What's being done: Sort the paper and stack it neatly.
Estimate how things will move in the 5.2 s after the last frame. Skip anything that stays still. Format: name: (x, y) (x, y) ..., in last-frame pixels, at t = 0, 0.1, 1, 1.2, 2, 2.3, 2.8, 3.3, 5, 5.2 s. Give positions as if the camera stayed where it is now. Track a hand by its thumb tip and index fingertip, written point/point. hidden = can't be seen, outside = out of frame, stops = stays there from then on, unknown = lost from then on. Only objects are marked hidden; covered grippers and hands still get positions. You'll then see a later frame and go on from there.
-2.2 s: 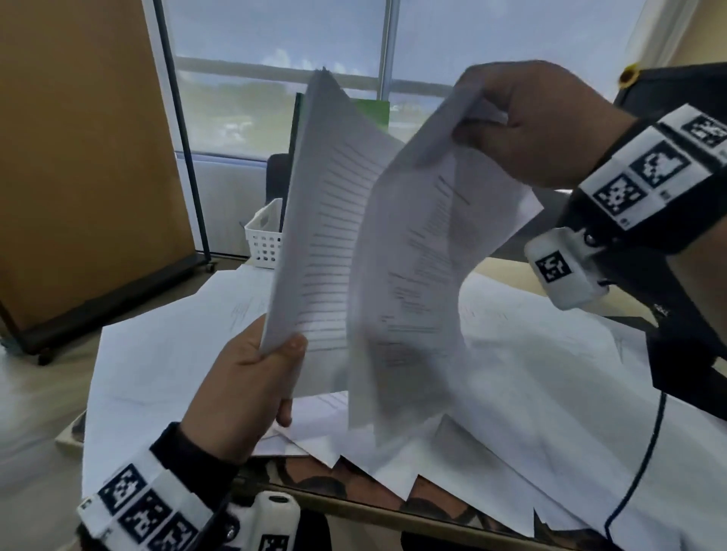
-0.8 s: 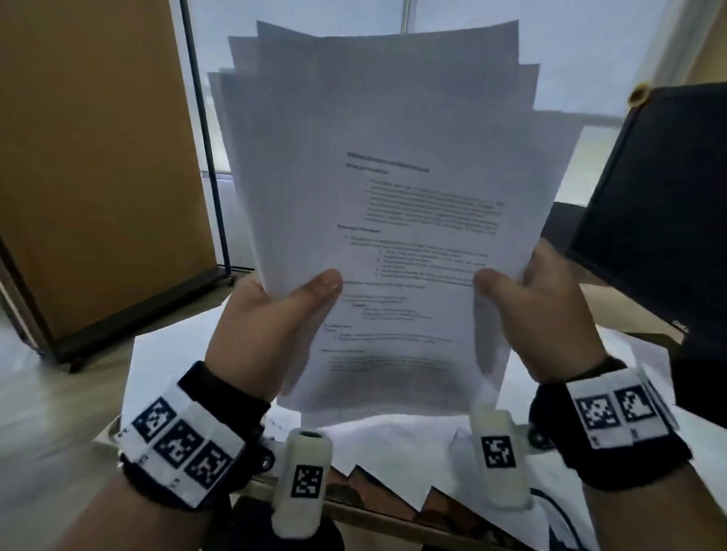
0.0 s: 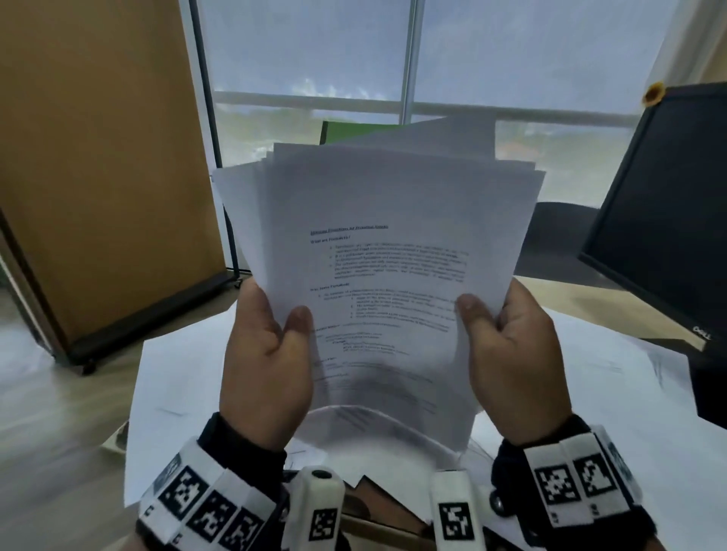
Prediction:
stack of printed white papers: (381, 290) (383, 291) (394, 302) (394, 275) (374, 293) (305, 259) (269, 273) (272, 274) (277, 279) (274, 281)
sheets with bulleted text: (386, 295) (389, 297) (394, 302) (394, 275) (374, 293) (305, 259) (269, 273) (272, 274) (277, 279) (274, 281)
sheets with faint printed table: (619, 420) (619, 420) (619, 420) (619, 420) (619, 420) (619, 420) (564, 439) (571, 439) (634, 451) (636, 472)
left hand: (298, 308)/(294, 283) (297, 307)/(291, 286) (308, 331)/(314, 303) (309, 325)/(307, 293) (311, 361)/(327, 341) (281, 341)/(286, 306) (271, 346)/(268, 315) (271, 348)/(267, 314) (272, 340)/(278, 337) (264, 331)/(266, 332)
right hand: (463, 296)/(457, 288) (467, 288)/(456, 293) (448, 320)/(456, 296) (455, 309)/(465, 286) (451, 365)/(445, 332) (525, 312)/(527, 297) (552, 400)/(582, 372) (557, 408)/(577, 369) (601, 375)/(612, 358) (612, 413)/(602, 381)

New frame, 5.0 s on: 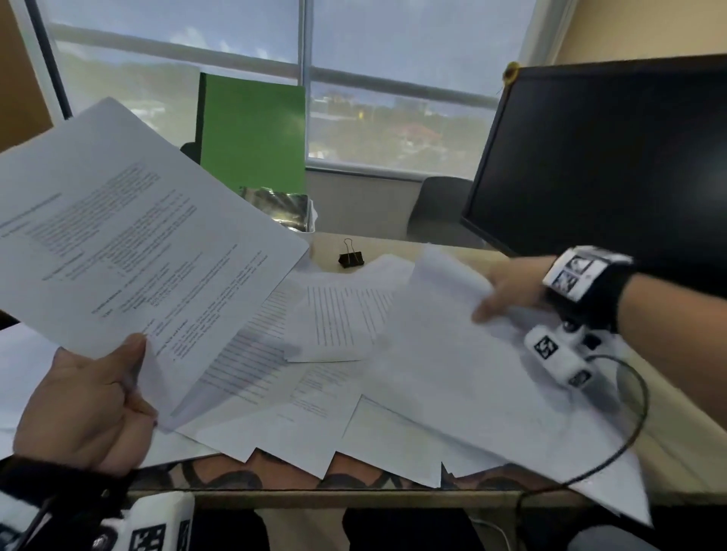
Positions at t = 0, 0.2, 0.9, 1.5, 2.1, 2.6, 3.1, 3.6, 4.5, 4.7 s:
stack of printed white papers: (136, 252) (135, 256) (132, 243) (203, 228) (223, 221) (300, 271) (289, 277) (265, 231) (92, 221) (96, 230)
sheets with faint printed table: (483, 375) (490, 393) (445, 278) (323, 227) hidden (272, 258) (284, 268) (279, 222) (85, 215) (89, 224)
left hand: (132, 323)/(150, 321) (123, 314)/(134, 317) (148, 336)/(135, 295) (226, 325)/(252, 298) (130, 259)/(211, 233) (198, 305)/(202, 282) (217, 348)/(212, 319) (212, 347)/(226, 305) (124, 339)/(98, 298) (122, 343)/(97, 300)
right hand: (471, 320)/(480, 305) (481, 351)/(475, 326) (500, 266)/(477, 230) (420, 200)/(422, 181) (379, 220)/(395, 212) (364, 291)/(364, 266) (356, 319)/(358, 290) (354, 286)/(345, 258) (361, 303)/(349, 269) (360, 304)/(350, 272)

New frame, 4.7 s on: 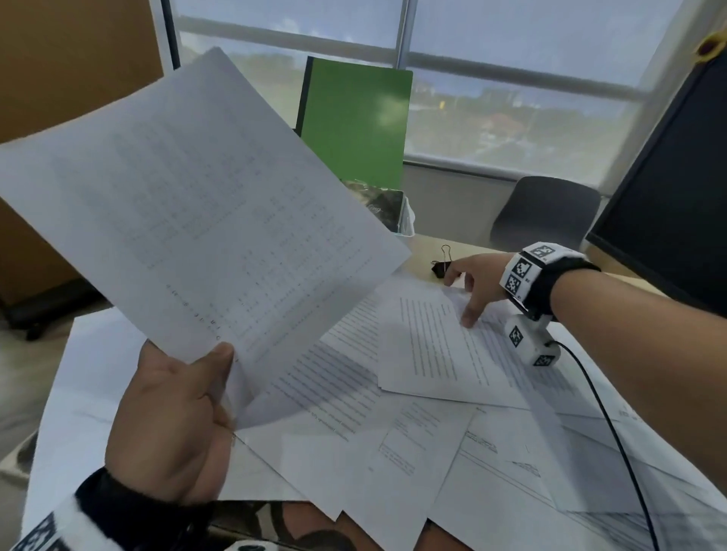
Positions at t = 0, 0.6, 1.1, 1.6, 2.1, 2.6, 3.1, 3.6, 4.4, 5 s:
stack of printed white papers: (210, 222) (192, 227) (188, 233) (198, 233) (271, 251) (394, 255) (462, 287) (439, 310) (242, 230) (221, 228)
sheets with faint printed table: (210, 222) (192, 227) (188, 233) (198, 233) (271, 251) hidden hidden hidden hidden hidden
sheets with text paragraphs: (454, 344) (459, 351) (463, 352) (570, 249) (692, 160) hidden hidden (715, 409) (252, 231) (214, 230)
sheet titled Place of Publication: outside outside outside outside outside outside outside outside outside (564, 381)
left hand: (222, 346)/(204, 297) (222, 341)/(198, 297) (225, 343)/(198, 302) (224, 342)/(201, 302) (256, 342)/(248, 301) (381, 379)/(395, 335) (351, 378)/(343, 322) (338, 377)/(368, 354) (242, 333)/(238, 290) (235, 333)/(226, 294)
right hand: (462, 326)/(449, 285) (461, 328)/(452, 285) (480, 299)/(483, 291) (602, 165)/(600, 170) (695, 137)/(677, 152) (544, 262)/(538, 257) (561, 311)/(579, 295) (518, 386)/(512, 321) (549, 337)/(557, 308) (560, 348)/(589, 342)

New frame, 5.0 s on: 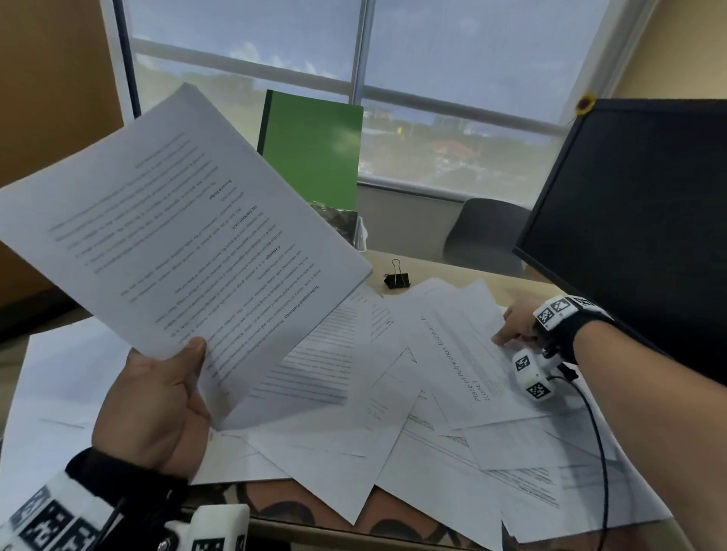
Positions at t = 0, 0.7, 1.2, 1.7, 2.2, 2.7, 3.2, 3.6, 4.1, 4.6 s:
stack of printed white papers: (187, 244) (138, 246) (96, 247) (96, 250) (121, 249) (165, 236) (300, 242) (402, 264) (392, 284) (395, 287)
sheets with text paragraphs: (187, 244) (138, 246) (96, 247) (96, 250) (121, 249) (165, 236) hidden hidden hidden hidden
sheet titled Place of Publication: (471, 358) (333, 317) (268, 369) (257, 369) (238, 329) (486, 238) (533, 269) (490, 257) (450, 282) (462, 285)
left hand: (200, 339)/(192, 303) (177, 334)/(182, 313) (157, 336)/(171, 320) (153, 336)/(167, 319) (164, 336)/(171, 329) (190, 335)/(174, 306) (298, 346)/(330, 319) (313, 311)/(328, 282) (320, 313)/(313, 288) (310, 346)/(317, 314)
right hand: (491, 345)/(514, 338) (405, 298)/(400, 292) (342, 313)/(360, 317) (348, 328)/(357, 308) (381, 278)/(386, 263) (530, 225)/(532, 188) (475, 243)/(473, 245) (490, 247)/(509, 224) (445, 283)/(475, 257) (435, 308)/(434, 284)

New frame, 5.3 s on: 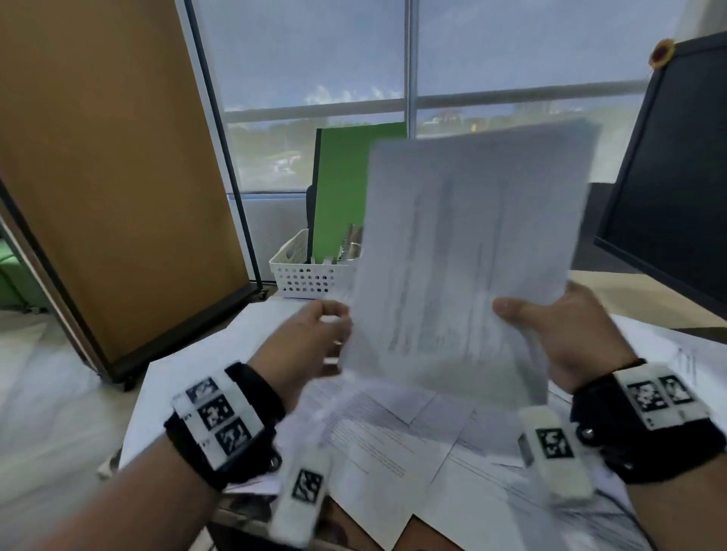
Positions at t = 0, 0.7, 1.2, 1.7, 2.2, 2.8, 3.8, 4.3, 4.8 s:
stack of printed white papers: (466, 261) (563, 244) (590, 244) (563, 246) (543, 254) (531, 272) (481, 308) (439, 332) (446, 269)
sheet titled Place of Publication: (466, 261) (563, 244) (590, 244) (563, 246) (543, 254) (531, 272) hidden hidden hidden
sheet with dense lines of text: hidden (377, 340) (306, 210) (338, 410) (345, 417) (291, 231) (399, 329) (439, 326) (445, 269)
sheet with short text blocks: (381, 460) (381, 460) (381, 460) (381, 460) (381, 460) (324, 261) (420, 343) hidden hidden
left hand: (347, 322)/(351, 313) (332, 324)/(309, 313) (210, 176)/(222, 180) (278, 348)/(265, 347) (281, 373)/(273, 340) (227, 149)/(230, 148) (359, 302)/(330, 295) (363, 337)/(377, 323) (383, 320)/(376, 289)
right hand: (494, 304)/(498, 280) (556, 289)/(557, 282) (574, 285)/(551, 285) (555, 294)/(530, 290) (548, 299)/(525, 296) (535, 309)/(540, 296) (469, 354)/(455, 346) (516, 281)/(476, 306) (478, 309)/(484, 288)

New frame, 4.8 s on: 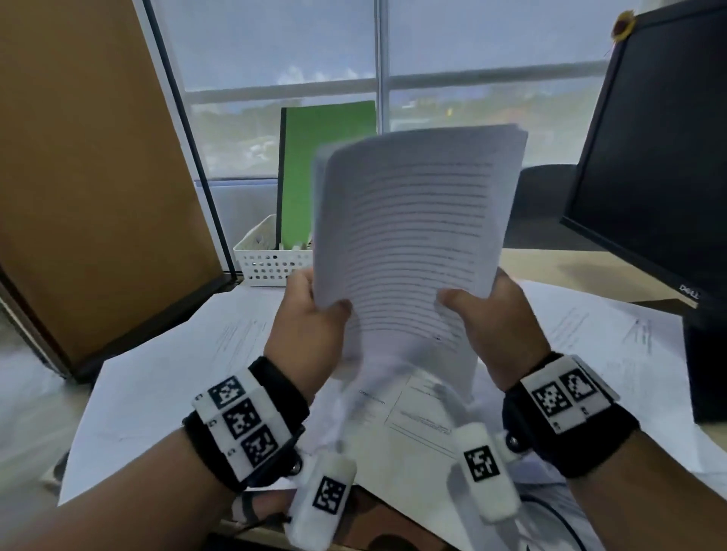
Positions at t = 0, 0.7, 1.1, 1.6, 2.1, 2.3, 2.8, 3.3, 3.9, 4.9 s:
stack of printed white papers: (409, 250) (398, 249) (398, 247) (410, 235) (284, 292) (251, 310) (252, 316) (288, 329) (293, 349) (316, 268)
sheet with dense lines of text: (409, 250) (398, 249) (398, 247) (410, 235) (284, 292) (251, 310) (252, 316) (288, 329) hidden hidden
sheets with printed list: (464, 348) (464, 348) (464, 348) (464, 348) (464, 348) (464, 348) (383, 316) (102, 380) (209, 360) (126, 289)
left hand: (346, 304)/(339, 273) (338, 310)/(342, 277) (341, 293)/(336, 254) (347, 297)/(358, 274) (260, 337)/(273, 326) (241, 350)/(259, 347) (251, 353)/(258, 341) (271, 373)/(284, 342) (268, 374)/(285, 344) (244, 330)/(251, 289)
right hand: (442, 289)/(448, 268) (454, 287)/(456, 266) (454, 297)/(487, 218) (474, 271)/(472, 251) (465, 280)/(464, 259) (479, 348)/(482, 311) (512, 323)/(484, 303) (343, 297)/(315, 272) (382, 297)/(401, 272) (401, 287)/(396, 256)

